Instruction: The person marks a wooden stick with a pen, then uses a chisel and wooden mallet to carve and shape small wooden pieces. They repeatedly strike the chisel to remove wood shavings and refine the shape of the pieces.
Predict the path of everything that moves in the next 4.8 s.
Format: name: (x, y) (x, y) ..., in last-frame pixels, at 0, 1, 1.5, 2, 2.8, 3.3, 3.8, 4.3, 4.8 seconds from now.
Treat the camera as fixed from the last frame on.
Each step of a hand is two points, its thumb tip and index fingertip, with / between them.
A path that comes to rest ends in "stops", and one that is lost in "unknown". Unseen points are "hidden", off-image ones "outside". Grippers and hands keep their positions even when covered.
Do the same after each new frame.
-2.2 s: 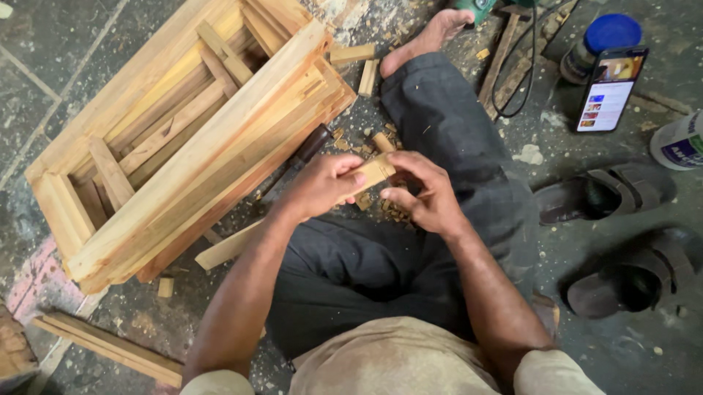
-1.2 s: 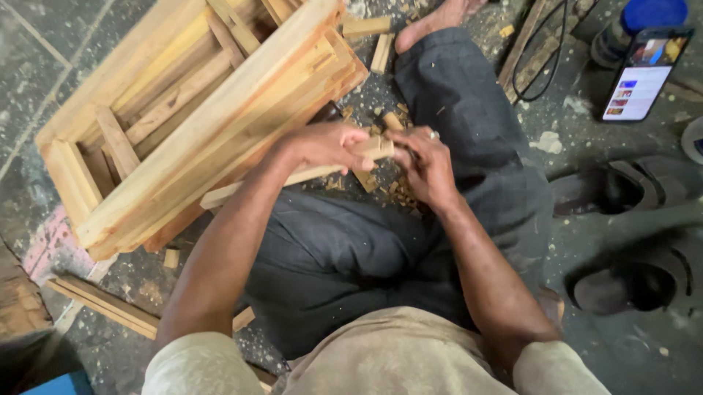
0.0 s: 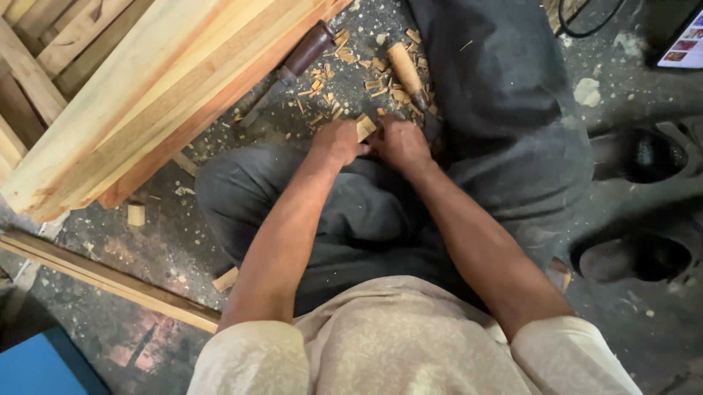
pale wooden stick with notched end: (361, 129) hidden hidden hidden (227, 221) (227, 221) (227, 221) (359, 131) (357, 144)
wide chisel with light wooden handle: (415, 92) (349, 49) (384, 39) (388, 67) (366, 84) (359, 81) (331, 71) (299, 132) (369, 96)
dark wooden mallet: (558, 272) hidden hidden hidden (622, 148) (616, 155) (605, 188) (586, 186) (577, 189)
left hand: (367, 151)/(354, 136) (381, 59)/(386, 47) (424, 90)/(403, 85) (427, 110)/(408, 104) (412, 113)/(402, 104) (404, 112)/(394, 103) (386, 101)/(372, 99) (350, 138)/(348, 131) (380, 121)/(365, 111)
right hand: (373, 138)/(383, 128) (385, 120)/(382, 103) (569, 306)/(585, 276) (533, 322)/(558, 302) (496, 189)/(521, 164) (550, 163)/(574, 150) (539, 251)/(562, 247) (532, 251)/(557, 242) (522, 250)/(541, 249)

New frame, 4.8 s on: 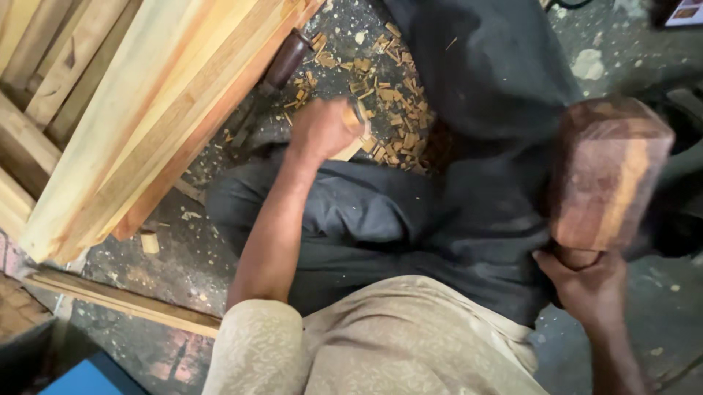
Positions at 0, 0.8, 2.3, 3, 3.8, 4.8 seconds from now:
pale wooden stick with notched end: (347, 151) (347, 151) (347, 151) hidden hidden (353, 131)
wide chisel with light wooden handle: (349, 117) (359, 111) (281, 73) (358, 118) (339, 89) (413, 60)
dark wooden mallet: (602, 184) (610, 183) (470, 81) (390, 44) (354, 35) (354, 35)
left hand: (367, 126)/(348, 117) (388, 126)/(366, 121) (321, 64)/(314, 77) (387, 127)/(366, 121) (344, 100)/(356, 80) (353, 137)/(336, 127)
right hand: (542, 249)/(562, 244) (556, 254)/(576, 246) (476, 165)/(507, 147) (419, 120)/(444, 85) (371, 141)/(367, 113) (405, 85)/(409, 90)

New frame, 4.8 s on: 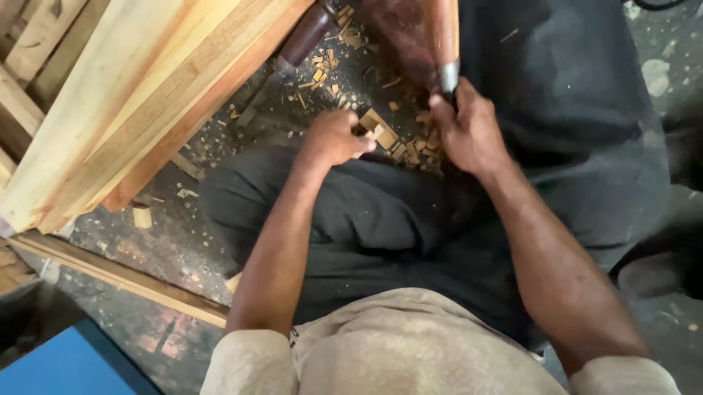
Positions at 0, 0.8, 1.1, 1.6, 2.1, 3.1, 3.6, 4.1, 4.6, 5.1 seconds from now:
wide chisel with light wooden handle: (447, 72) (351, 132) (358, 134) (359, 133) (357, 129) (353, 122) (356, 129) (366, 134) (374, 141) (373, 142)
left hand: (368, 144)/(350, 131) (396, 145)/(377, 137) (395, 148)/(380, 140) (397, 146)/(382, 140) (373, 99)/(399, 116) (392, 134)/(376, 133) (390, 141)/(376, 139) (398, 147)/(382, 146) (397, 148)/(393, 136) (310, 111)/(367, 87)
right hand: (435, 100)/(438, 105) (439, 122)/(474, 66) (443, 122)/(476, 69) (442, 122)/(472, 71) (256, 137)/(310, 73) (495, 95)/(510, 92) (523, 112)/(528, 108) (517, 114)/(522, 110) (299, 195)/(334, 103) (217, 154)/(284, 95)

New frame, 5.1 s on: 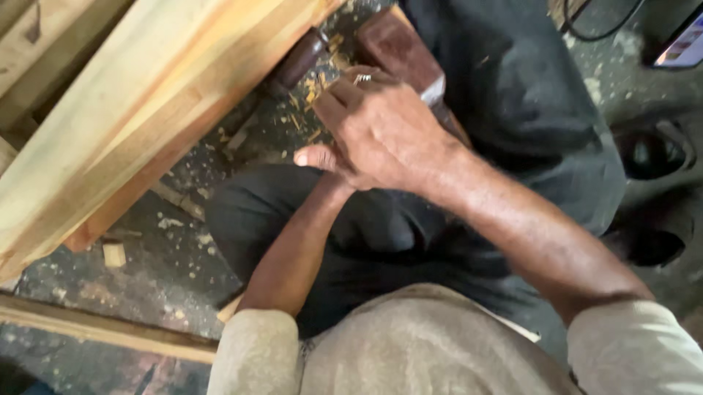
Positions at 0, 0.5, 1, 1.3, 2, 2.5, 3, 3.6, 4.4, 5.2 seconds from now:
pale wooden stick with notched end: hidden hidden hidden hidden hidden hidden hidden hidden (363, 167) (410, 131)
wide chisel with light wooden handle: (380, 149) (380, 150) (379, 152) (380, 149) hidden hidden hidden hidden (397, 122) (440, 174)
left hand: (309, 119)/(364, 96) (344, 126)/(383, 109) (408, 165)/(408, 117) (406, 163)/(407, 119) (286, 176)/(319, 67) (286, 180)/(336, 82) (295, 166)/(335, 104) (305, 153)/(348, 101) (391, 131)/(364, 95) (418, 165)/(397, 144)
right hand: (259, 160)/(318, 101) (288, 164)/(326, 89) (313, 219)/(348, 85) (340, 223)/(369, 100) (276, 209)/(315, 96) (274, 175)/(325, 114) (296, 211)/(321, 101) (305, 170)/(331, 94) (403, 145)/(412, 106) (432, 141)/(419, 129)

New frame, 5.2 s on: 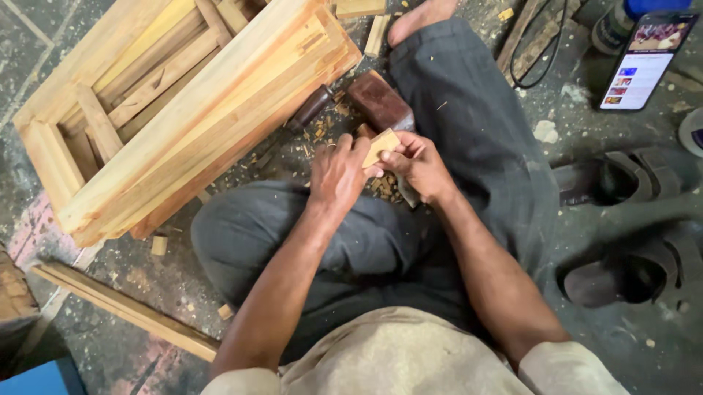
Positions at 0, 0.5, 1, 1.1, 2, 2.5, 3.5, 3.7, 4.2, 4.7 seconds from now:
pale wooden stick with notched end: (377, 150) (370, 156) (365, 154) (364, 154) (363, 151) (363, 149) (241, 223) (239, 233) (259, 237) (261, 241)
wide chisel with light wooden handle: (404, 189) (404, 189) (404, 189) (404, 189) (404, 189) (404, 189) (374, 135) (412, 152) (415, 266) (409, 247)
left hand: (381, 174)/(361, 152) (379, 175)/(356, 152) (375, 175)/(352, 152) (374, 173)/(353, 151) (376, 167)/(352, 151) (369, 163)/(349, 148) (322, 198)/(317, 169) (317, 205)/(309, 184) (332, 210)/(320, 195) (333, 208)/(323, 194)
right hand: (386, 153)/(378, 145) (379, 162)/(373, 149) (387, 156)/(387, 124) (382, 152)/(380, 127) (370, 159)/(388, 136) (372, 160)/(383, 150) (380, 161)/(389, 143) (397, 166)/(408, 138) (442, 297)/(422, 258) (414, 285)/(418, 246)

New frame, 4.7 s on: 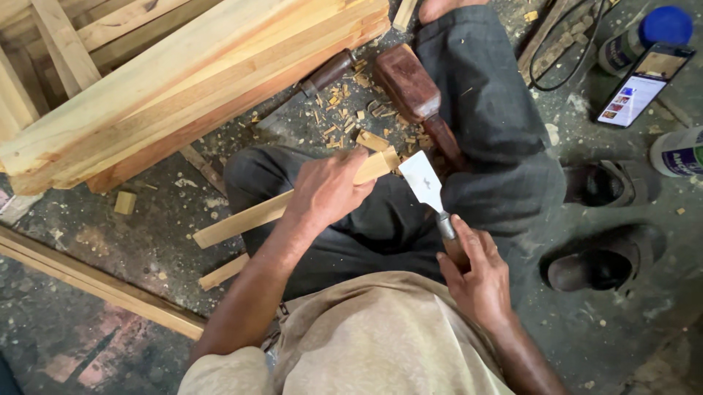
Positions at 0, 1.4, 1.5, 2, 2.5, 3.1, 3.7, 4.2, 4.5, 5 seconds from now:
pale wooden stick with notched end: (286, 204) (292, 200) (293, 199) (295, 197) (300, 199) (293, 205) (289, 210) (299, 217) (294, 218) (290, 221)
wide chisel with light wooden handle: (443, 219) (456, 244) (452, 240) (440, 236) (439, 228) (435, 237) (429, 244) (427, 229) (489, 196) (466, 143)
left hand: (373, 174)/(363, 159) (376, 176)/(370, 159) (374, 178)/(366, 163) (377, 179)/(369, 164) (381, 182)/(374, 166) (376, 178)/(367, 167) (375, 184)/(369, 168) (378, 181)/(368, 163) (373, 188)/(366, 169) (379, 202)/(376, 177)
right hand: (442, 257)/(456, 217) (463, 261)/(449, 231) (467, 265)/(453, 235) (454, 262)/(439, 234) (450, 255)/(436, 230) (447, 258)/(432, 233) (442, 250)/(427, 226) (437, 239)/(423, 215) (469, 221)/(464, 197) (412, 174)/(427, 164)

